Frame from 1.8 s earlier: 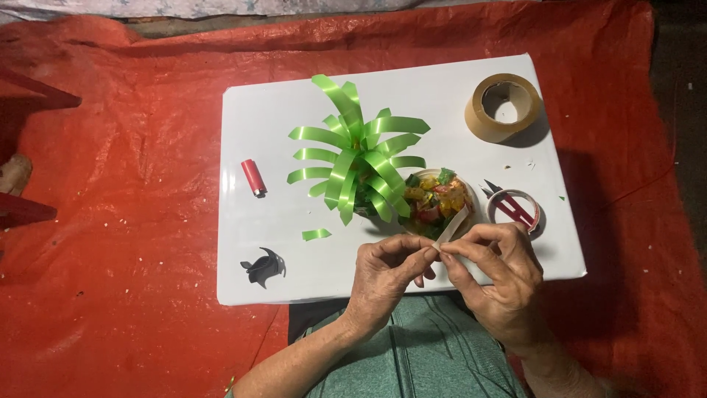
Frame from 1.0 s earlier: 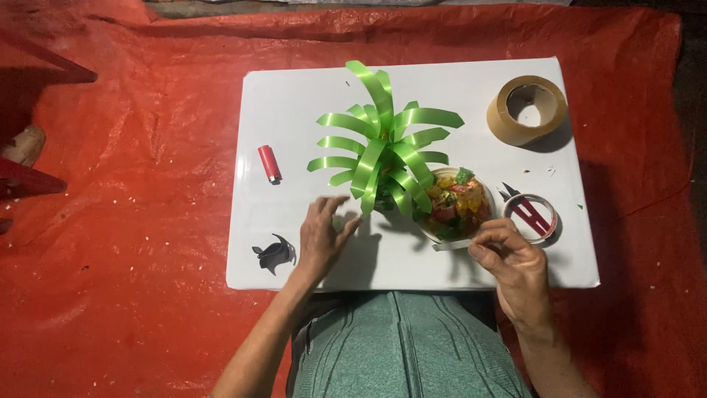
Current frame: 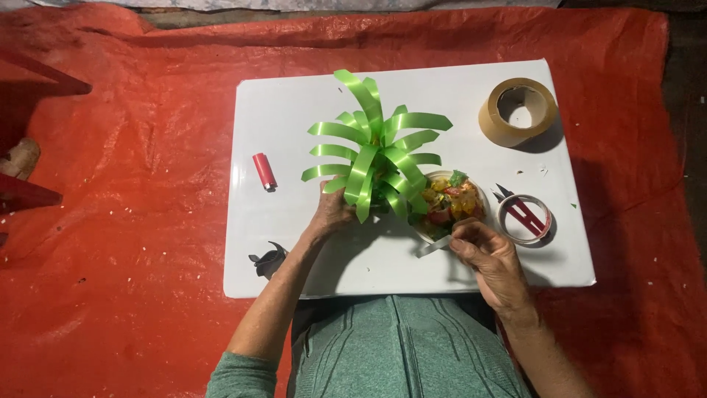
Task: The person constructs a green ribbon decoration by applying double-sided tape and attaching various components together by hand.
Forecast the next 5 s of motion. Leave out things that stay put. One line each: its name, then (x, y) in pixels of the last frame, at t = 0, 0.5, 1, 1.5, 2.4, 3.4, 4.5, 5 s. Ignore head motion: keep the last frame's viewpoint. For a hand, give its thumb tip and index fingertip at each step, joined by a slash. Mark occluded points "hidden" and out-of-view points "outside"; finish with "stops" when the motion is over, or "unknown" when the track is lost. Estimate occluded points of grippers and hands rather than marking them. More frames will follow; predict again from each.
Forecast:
green ribbon pineapple decoration: (376, 158) (349, 113) (360, 78) (394, 84) (408, 62) (430, 71) (415, 84) (400, 84)
white strip of double-sided tape: (435, 245) (425, 238) (398, 218) (403, 208) (408, 189) (413, 203) (421, 207) (423, 202)
left hand: (373, 205)/(365, 180) (387, 192)/(367, 160) (412, 189)/(392, 134) (437, 192)/(421, 143) (416, 173)/(381, 120) (438, 190)/(385, 118) (427, 193)/(400, 133) (430, 189)/(403, 137)
right hand: (452, 242)/(454, 239) (448, 222)/(448, 221) (431, 207)/(430, 208) (438, 200)/(434, 197) (436, 184)/(432, 178) (438, 177)/(445, 181) (439, 178)/(437, 175) (437, 171)/(431, 159)

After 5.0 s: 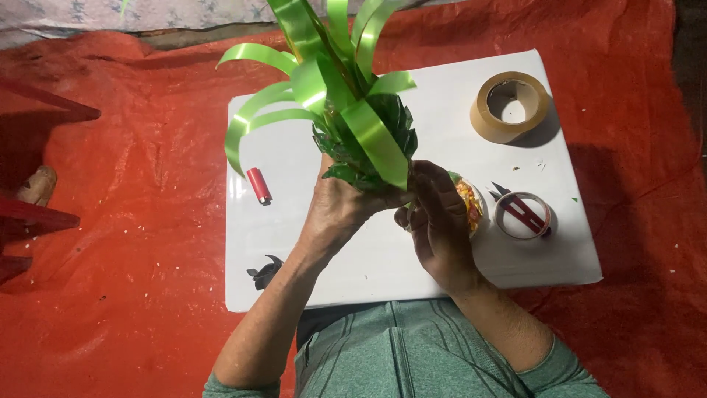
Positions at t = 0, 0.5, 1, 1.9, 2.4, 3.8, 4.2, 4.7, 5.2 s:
green ribbon pineapple decoration: (353, 105) (358, 104) (354, 100) (372, 103) (295, 121) (279, 103) (318, 86) (332, 104) (335, 101)
white strip of double-sided tape: (410, 210) hidden hidden hidden (390, 218) (382, 227) (392, 210) (407, 203) (412, 199)
left hand: (412, 198)/(383, 146) (410, 188)/(375, 140) (402, 178)/(357, 132) (409, 198)/(373, 127) (366, 223)/(365, 164) (387, 187)/(375, 170) (407, 176)/(382, 167) (387, 190)/(374, 164) (387, 206)/(377, 167)
right hand: (421, 178)/(415, 166) (426, 176)/(427, 159) (438, 185)/(426, 174) (402, 192)/(428, 166) (421, 204)/(414, 182) (389, 256)/(397, 268) (431, 237)/(427, 236) (432, 221)/(432, 214) (431, 210)/(434, 200)

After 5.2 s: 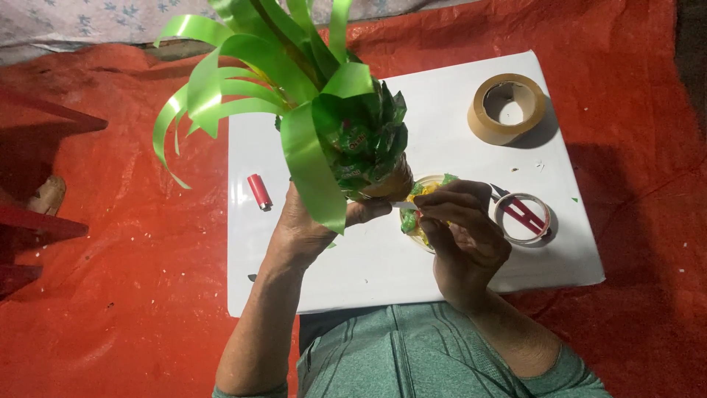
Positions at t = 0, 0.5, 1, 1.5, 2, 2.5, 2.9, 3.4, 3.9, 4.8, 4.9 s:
green ribbon pineapple decoration: (326, 111) (332, 115) (330, 129) (332, 136) (388, 137) (411, 136) (393, 131) (356, 119) (355, 125) (346, 135) (347, 133)
white strip of double-sided tape: (403, 205) (393, 193) (383, 200) hidden hidden hidden hidden hidden hidden hidden hidden
left hand: (380, 212)/(369, 173) (384, 207)/(375, 162) (374, 214)/(368, 181) (364, 209)/(340, 162) (366, 212)/(346, 177) (361, 208)/(347, 165) (356, 213)/(347, 172) (372, 206)/(347, 156) (365, 209)/(350, 165) (367, 210)/(336, 169) (368, 208)/(336, 167)
right hand: (422, 216)/(424, 206) (412, 188)/(411, 179) (392, 186)/(410, 170) (382, 208)/(384, 191) (366, 212)/(386, 183) (424, 213)/(413, 200) (387, 204)/(391, 185) (374, 207)/(380, 202) (379, 204)/(382, 201) (381, 200)/(381, 200) (384, 199)/(381, 198)

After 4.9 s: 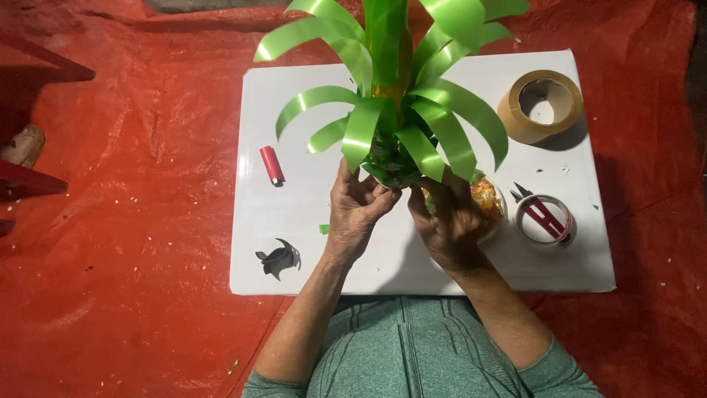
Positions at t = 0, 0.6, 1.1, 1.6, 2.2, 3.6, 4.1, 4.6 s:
green ribbon pineapple decoration: (390, 108) (382, 104) (395, 113) (376, 108) (384, 121) (380, 111) (395, 114) (386, 115)
right hand: (420, 184)/(420, 183) (418, 177)/(421, 181) (425, 168)/(427, 175) (419, 184)/(414, 180) (423, 173)/(426, 172) (420, 182)/(425, 171) (423, 169)/(422, 176) (423, 181)/(424, 182)

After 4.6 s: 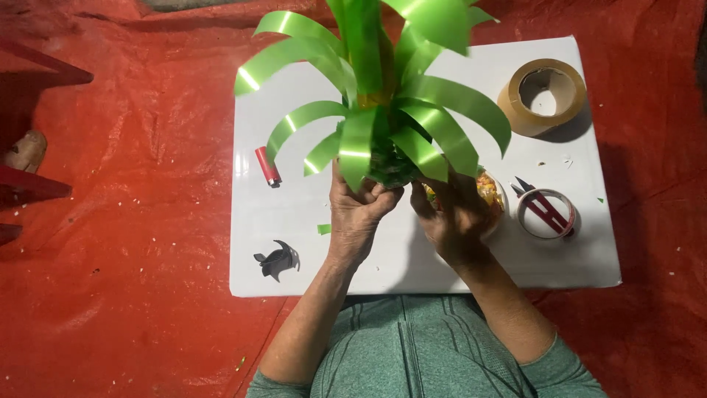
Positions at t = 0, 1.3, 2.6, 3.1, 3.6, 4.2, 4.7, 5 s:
green ribbon pineapple decoration: (378, 113) (369, 98) (390, 122) (380, 108) (372, 105) (359, 115) (375, 120) (394, 87)
left hand: (405, 192)/(371, 148) (399, 189)/(371, 152) (405, 196)/(380, 156) (400, 198)/(364, 147) (397, 198)/(363, 149) (395, 199)/(365, 158) (395, 197)/(365, 148) (399, 189)/(388, 136)
right hand: (419, 180)/(419, 181) (408, 180)/(414, 172) (416, 181)/(413, 183) (420, 186)/(433, 180) (406, 187)/(421, 184) (404, 186)/(407, 187) (408, 180)/(409, 182) (419, 190)/(423, 182)

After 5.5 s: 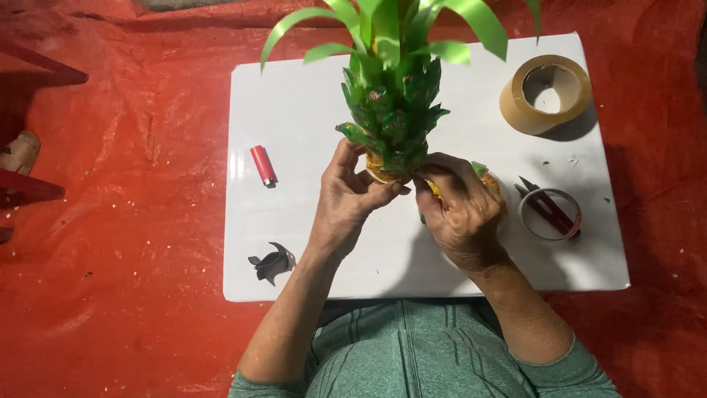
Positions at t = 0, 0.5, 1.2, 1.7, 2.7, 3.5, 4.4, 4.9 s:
green ribbon pineapple decoration: (391, 75) (395, 97) (363, 101) (358, 112) (359, 116) (331, 155) (395, 161) (373, 150)
left hand: (404, 187)/(383, 135) (403, 191)/(377, 149) (393, 200)/(369, 151) (381, 204)/(372, 165) (394, 213)/(381, 166) (376, 238)/(372, 182) (377, 201)/(370, 178) (367, 180)/(352, 157)
right hand: (415, 172)/(419, 173) (395, 176)/(417, 180) (416, 182)/(415, 183) (409, 187)/(410, 184) (408, 193)/(411, 195) (450, 151)/(451, 152) (544, 322)/(547, 327) (550, 272)/(541, 262)

